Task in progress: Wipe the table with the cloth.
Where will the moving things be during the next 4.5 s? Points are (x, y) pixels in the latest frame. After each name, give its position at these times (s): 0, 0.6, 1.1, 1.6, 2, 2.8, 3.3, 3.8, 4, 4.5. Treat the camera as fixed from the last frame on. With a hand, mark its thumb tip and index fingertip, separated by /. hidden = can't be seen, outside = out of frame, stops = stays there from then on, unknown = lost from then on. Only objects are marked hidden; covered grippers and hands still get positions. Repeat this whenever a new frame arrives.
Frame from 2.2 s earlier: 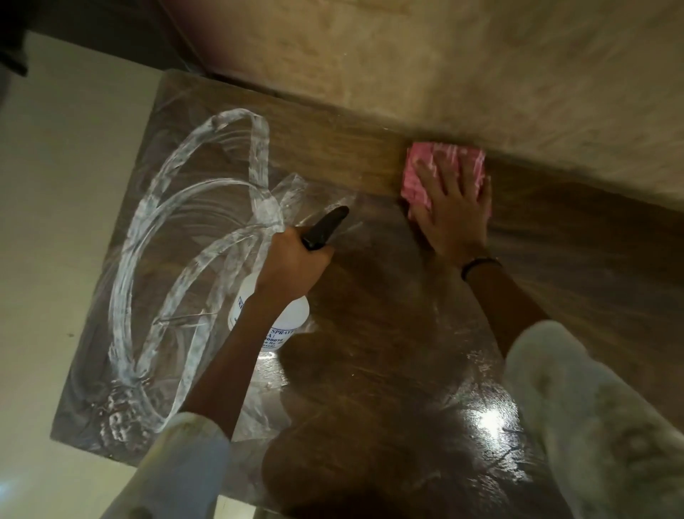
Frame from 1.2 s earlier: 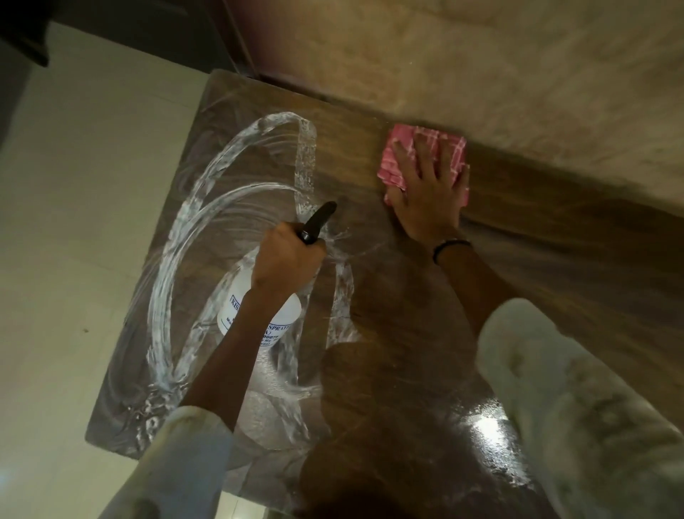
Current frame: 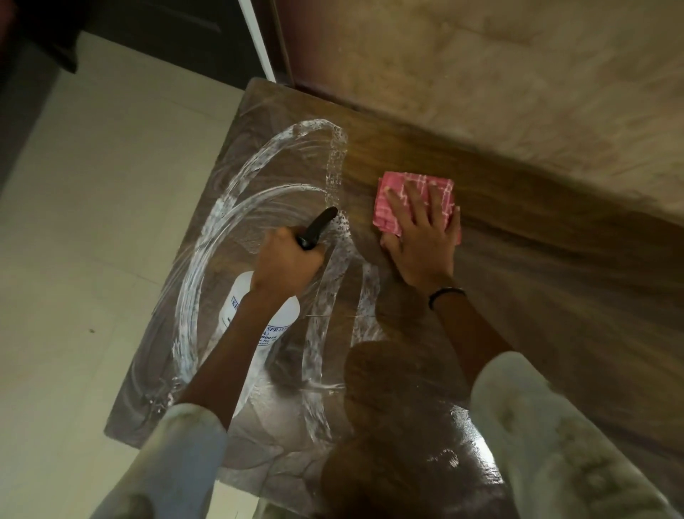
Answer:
pink checked cloth: (416, 205) (385, 224) (387, 175) (356, 189) (312, 144) (298, 119) (272, 108) (248, 130) (241, 164) (355, 175)
white spray bottle with black trigger: (270, 289) (273, 279) (237, 246) (196, 226) (184, 221) (169, 213) (141, 228) (140, 252) (141, 263) (186, 299)
left hand: (318, 243)/(312, 259) (319, 233)/(321, 233) (284, 195)/(285, 197) (244, 183)/(242, 188) (235, 177)/(232, 182) (210, 161)/(210, 170) (193, 180)/(187, 184) (189, 205)/(187, 216) (194, 218)/(184, 222) (243, 255)/(249, 258)
right hand: (383, 230)/(393, 189) (357, 256)/(356, 211) (358, 198)/(366, 161) (334, 222)/(334, 184) (286, 173)/(290, 139) (267, 139)/(277, 101) (238, 126)/(251, 85) (225, 156)/(224, 125) (234, 204)/(224, 171) (330, 199)/(340, 159)

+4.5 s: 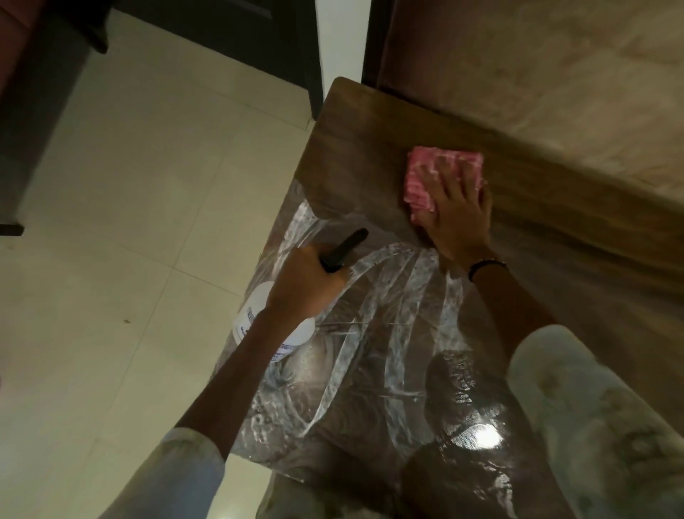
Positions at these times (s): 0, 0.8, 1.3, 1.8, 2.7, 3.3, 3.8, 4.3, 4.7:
pink checked cloth: (445, 184) (513, 300) (463, 246) (461, 288) (416, 233) (393, 232) (368, 251) (330, 181) (334, 241)
white spray bottle with black trigger: (286, 307) (360, 378) (341, 388) (325, 374) (287, 348) (257, 335) (241, 330) (223, 325) (217, 340)
left hand: (342, 265)/(345, 268) (420, 354)/(420, 358) (392, 345)/(390, 355) (376, 331)/(376, 340) (328, 292)/(327, 290) (298, 282)/(296, 292) (279, 275)/(278, 258) (265, 271)/(266, 281) (257, 290)/(257, 298)
right hand: (418, 207)/(426, 166) (488, 327)/(492, 283) (431, 274)/(435, 231) (431, 320)/(434, 274) (383, 260)/(392, 217) (365, 264)/(367, 221) (348, 290)/(342, 247) (300, 207)/(302, 170) (321, 280)/(312, 241)

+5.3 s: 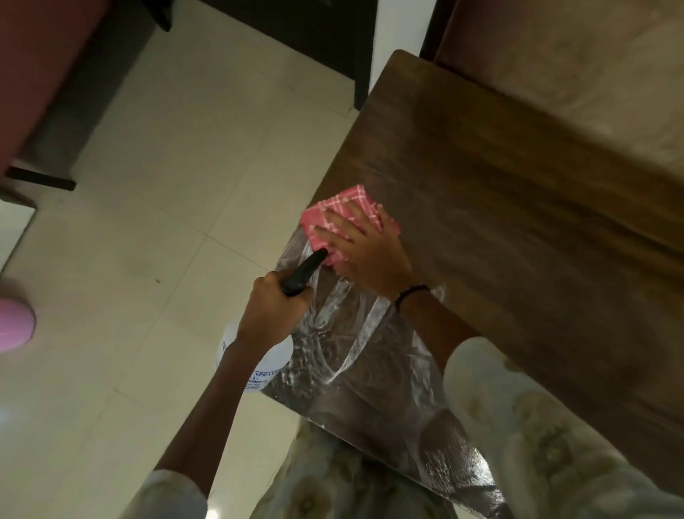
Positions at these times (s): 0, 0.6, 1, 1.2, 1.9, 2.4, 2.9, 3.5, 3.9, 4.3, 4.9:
pink checked cloth: (344, 223) (492, 339) (492, 349) (475, 302) (434, 301) (445, 326) (372, 279) (358, 267) (381, 312) (366, 249) (331, 295)
white spray bottle with black trigger: (265, 334) (344, 403) (351, 406) (344, 404) (316, 415) (294, 399) (267, 391) (231, 382) (220, 371) (207, 363) (189, 371)
left hand: (306, 287)/(304, 298) (401, 379)/(400, 383) (404, 374)/(395, 379) (396, 371)/(390, 381) (357, 376)/(346, 388) (341, 351)/(341, 356) (308, 344)/(308, 352) (275, 337)/(271, 343) (269, 327)/(266, 334) (258, 317)/(250, 333) (236, 326)/(224, 343)
right hand: (331, 258)/(323, 228) (457, 359)/(472, 320) (454, 367)/(469, 326) (436, 318)/(453, 280) (401, 326)/(407, 286) (409, 349)/(421, 308) (340, 302)/(347, 267) (326, 286)/(336, 252) (351, 340)/(360, 298) (334, 271)/(345, 233) (312, 329)/(308, 289)

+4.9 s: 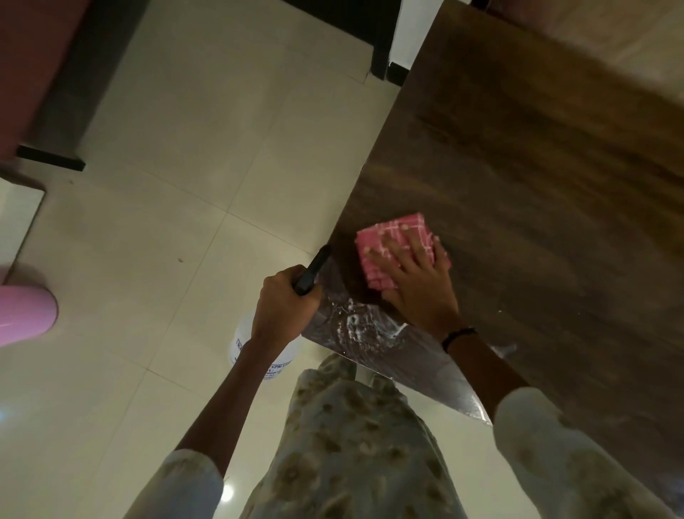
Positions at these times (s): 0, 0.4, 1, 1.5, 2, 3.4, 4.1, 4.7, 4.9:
pink checked cloth: (397, 250) (349, 239) (533, 313) (512, 402) (447, 380) (365, 317) (346, 268) (400, 282) (489, 277)
white spray bottle with black trigger: (274, 326) (270, 338) (353, 405) (381, 434) (353, 431) (285, 413) (253, 386) (270, 372) (282, 364)
left hand: (312, 282)/(303, 298) (309, 299)/(303, 309) (404, 380)/(398, 396) (432, 414)/(431, 432) (405, 406)/(393, 418) (314, 369)/(309, 390) (278, 341)/(272, 360) (306, 321)/(305, 346) (316, 315)/(317, 333)
right hand: (379, 284)/(373, 246) (328, 267)/(325, 239) (499, 332)/(514, 296) (478, 421)/(493, 384) (421, 412)/(421, 374) (340, 348)/(339, 314) (317, 299)/(323, 263) (389, 321)/(383, 279) (459, 304)/(474, 265)

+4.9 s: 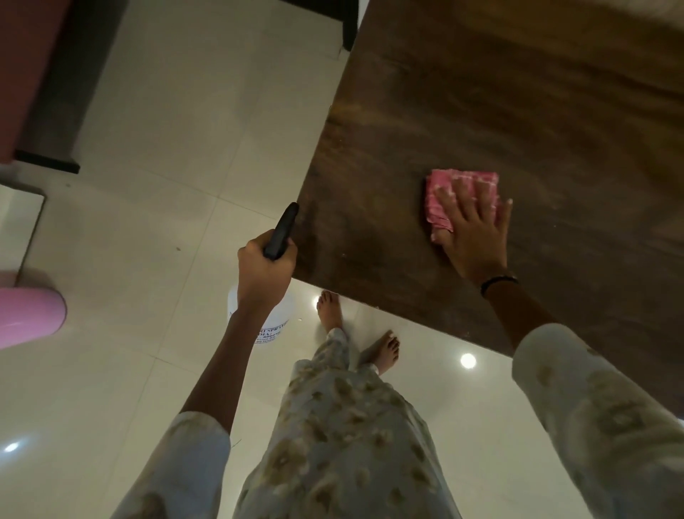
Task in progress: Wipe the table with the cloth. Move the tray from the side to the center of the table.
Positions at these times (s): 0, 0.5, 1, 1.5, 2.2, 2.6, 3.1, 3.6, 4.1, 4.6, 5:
pink checked cloth: (462, 200) (372, 239) (421, 254) (387, 272) (366, 255) (361, 260) stops
white spray bottle with black trigger: (264, 291) (262, 292) (263, 274) (300, 253) (302, 240) (303, 234) stops
left hand: (292, 239)/(292, 252) (285, 240)/(286, 250) (286, 222)/(287, 230) (316, 218)/(314, 205) unknown
right hand: (435, 229)/(445, 189) (340, 262)/(347, 232) (405, 294)/(402, 252) (351, 295)/(366, 255) (323, 289)/(348, 248) (334, 268)/(361, 224) (558, 362)/(540, 339) outside outside outside outside

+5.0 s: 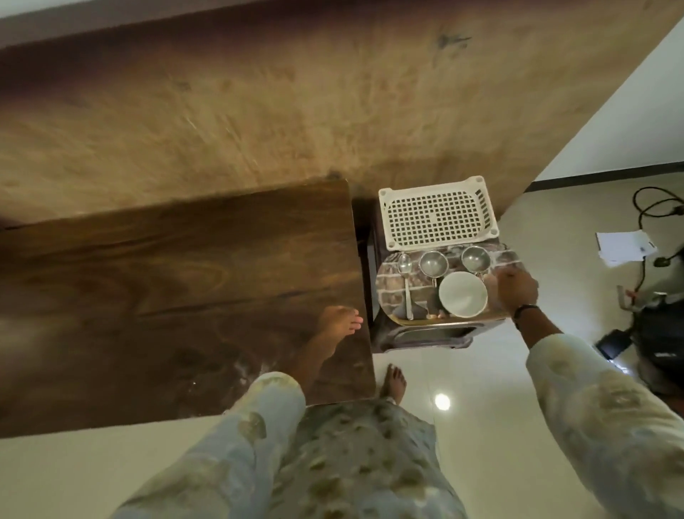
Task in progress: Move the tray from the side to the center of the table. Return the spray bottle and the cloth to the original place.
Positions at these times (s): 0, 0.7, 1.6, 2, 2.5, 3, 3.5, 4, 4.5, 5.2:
brick-patterned tray with bowl, cups and spoon: (451, 285) (453, 282) (298, 301) (189, 308) (145, 306) (141, 303) (135, 304) stops
left hand: (352, 313)/(359, 321) (383, 299)/(382, 298) (227, 327)/(223, 324) (120, 329)/(120, 327) (83, 326)/(84, 321) (79, 318)/(80, 314) (56, 334)/(59, 334) outside outside outside
right hand: (496, 275)/(497, 279) (518, 279)/(518, 273) (365, 289)/(368, 280) (247, 300)/(260, 292) (196, 294)/(208, 287) (195, 296)/(201, 291) (186, 296)/(194, 295) (127, 343)/(135, 339) outside outside

